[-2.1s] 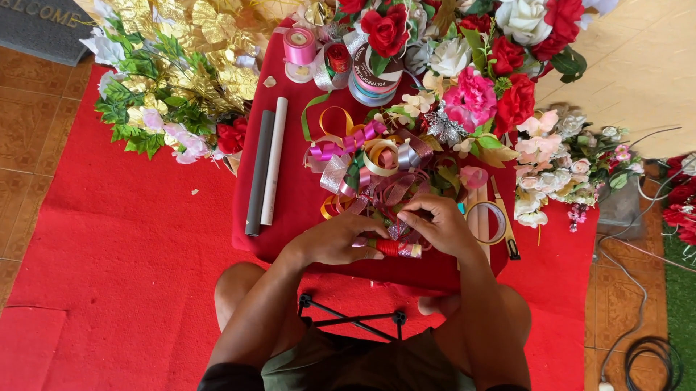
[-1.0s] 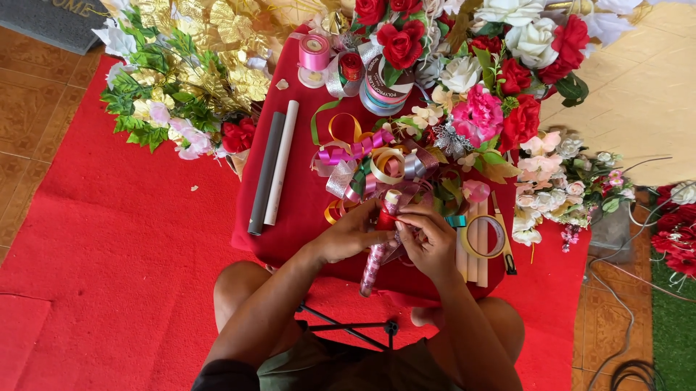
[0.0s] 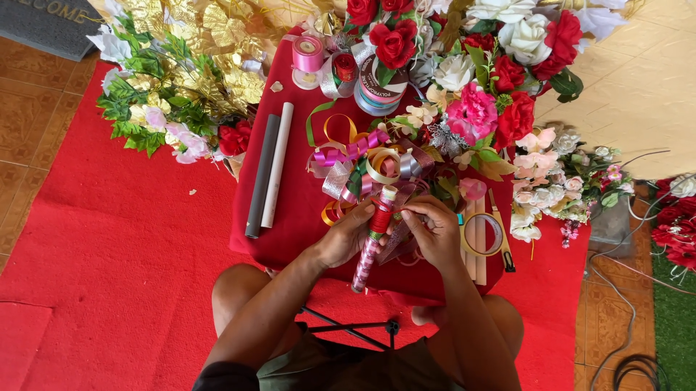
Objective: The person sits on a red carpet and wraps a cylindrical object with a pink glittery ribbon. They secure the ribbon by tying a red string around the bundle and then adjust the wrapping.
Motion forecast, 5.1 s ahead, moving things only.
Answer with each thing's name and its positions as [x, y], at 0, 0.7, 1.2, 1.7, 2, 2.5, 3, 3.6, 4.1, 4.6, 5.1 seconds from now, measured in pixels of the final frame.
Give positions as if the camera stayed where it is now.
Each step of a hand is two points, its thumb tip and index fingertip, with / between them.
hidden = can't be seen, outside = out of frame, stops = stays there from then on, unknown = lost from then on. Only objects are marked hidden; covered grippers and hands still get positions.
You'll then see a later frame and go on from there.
tube wrapped in pink glittery and red ribbon: [374, 240] [363, 239] [364, 238] [376, 233] [363, 240] [359, 234] [354, 233] [353, 242] [354, 246] [363, 244] [366, 239]
left hand: [372, 206]/[392, 205] [370, 198]/[372, 197] [368, 201]/[375, 206] [376, 218]/[381, 223] [388, 240]/[391, 239] [394, 240]/[391, 229] [391, 234]/[387, 224] [390, 240]/[384, 228] [386, 254]/[383, 232] [388, 258]/[389, 240] [394, 247]/[396, 233]
right hand: [407, 210]/[403, 208] [398, 211]/[394, 207] [397, 215]/[393, 209] [401, 221]/[396, 223] [396, 226]/[396, 229] [395, 222]/[392, 221] [395, 222]/[392, 219] [392, 233]/[388, 231] [388, 232]/[384, 230] [391, 235]/[388, 235] [398, 223]/[397, 203]

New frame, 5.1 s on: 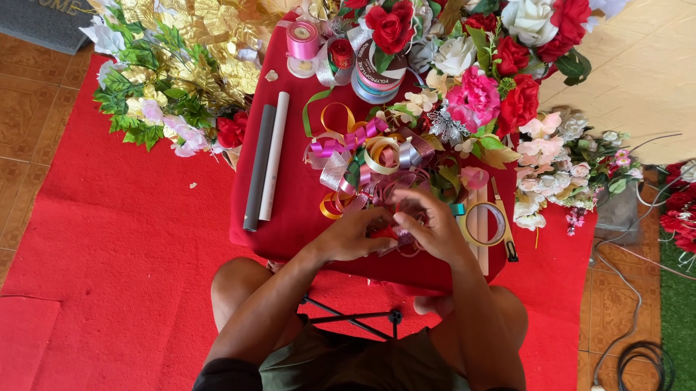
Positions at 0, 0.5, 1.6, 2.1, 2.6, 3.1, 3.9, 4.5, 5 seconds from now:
tube wrapped in pink glittery and red ribbon: [364, 231] [364, 225] [367, 224] [365, 223] [366, 224] [368, 221] [369, 222] [372, 232] [371, 246]
left hand: [393, 240]/[395, 225] [385, 223]/[381, 201] [390, 221]/[380, 198] [388, 220]/[378, 199] [389, 218]/[384, 197] [388, 218]/[385, 199] [384, 217]/[384, 197] [389, 217]/[389, 191] [388, 224]/[394, 208]
right hand: [397, 215]/[396, 195] [396, 220]/[386, 216] [401, 210]/[392, 207] [398, 209]/[392, 205] [398, 211]/[407, 205] [397, 209]/[398, 203] [391, 208]/[392, 200] [397, 210]/[395, 206] [395, 218]/[392, 217]

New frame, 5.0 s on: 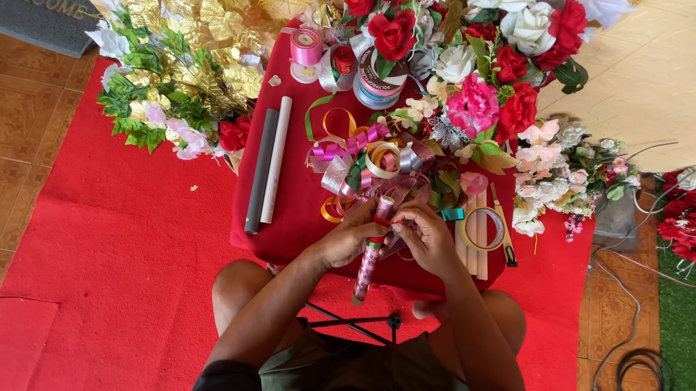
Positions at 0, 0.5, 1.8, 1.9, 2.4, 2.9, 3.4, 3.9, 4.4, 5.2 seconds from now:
left hand: [388, 227]/[395, 211] [387, 212]/[398, 208] [381, 209]/[391, 208] [383, 211]/[395, 207] [392, 217]/[393, 212] stops
right hand: [396, 221]/[393, 220] [401, 218]/[398, 218] [404, 213]/[402, 210] [403, 213]/[401, 210] [400, 215]/[398, 213] [407, 216]/[410, 211] [399, 214]/[399, 209] stops

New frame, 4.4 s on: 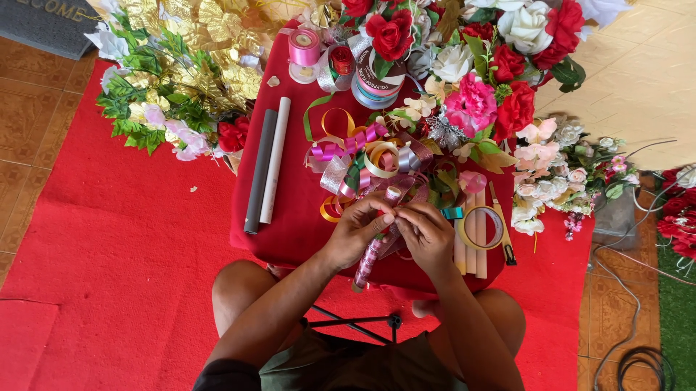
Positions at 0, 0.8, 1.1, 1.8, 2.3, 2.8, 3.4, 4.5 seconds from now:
left hand: [390, 214]/[392, 214] [390, 215]/[392, 214] [391, 216]/[392, 215] [393, 216]/[400, 208] [391, 216]/[400, 197] [390, 215]/[401, 194] [390, 217]/[391, 186] [393, 218]/[402, 205]
right hand: [396, 213]/[393, 206] [395, 213]/[395, 208] [398, 214]/[396, 211] [403, 212]/[402, 212] [404, 211]/[401, 211] [403, 213]/[404, 212] stops

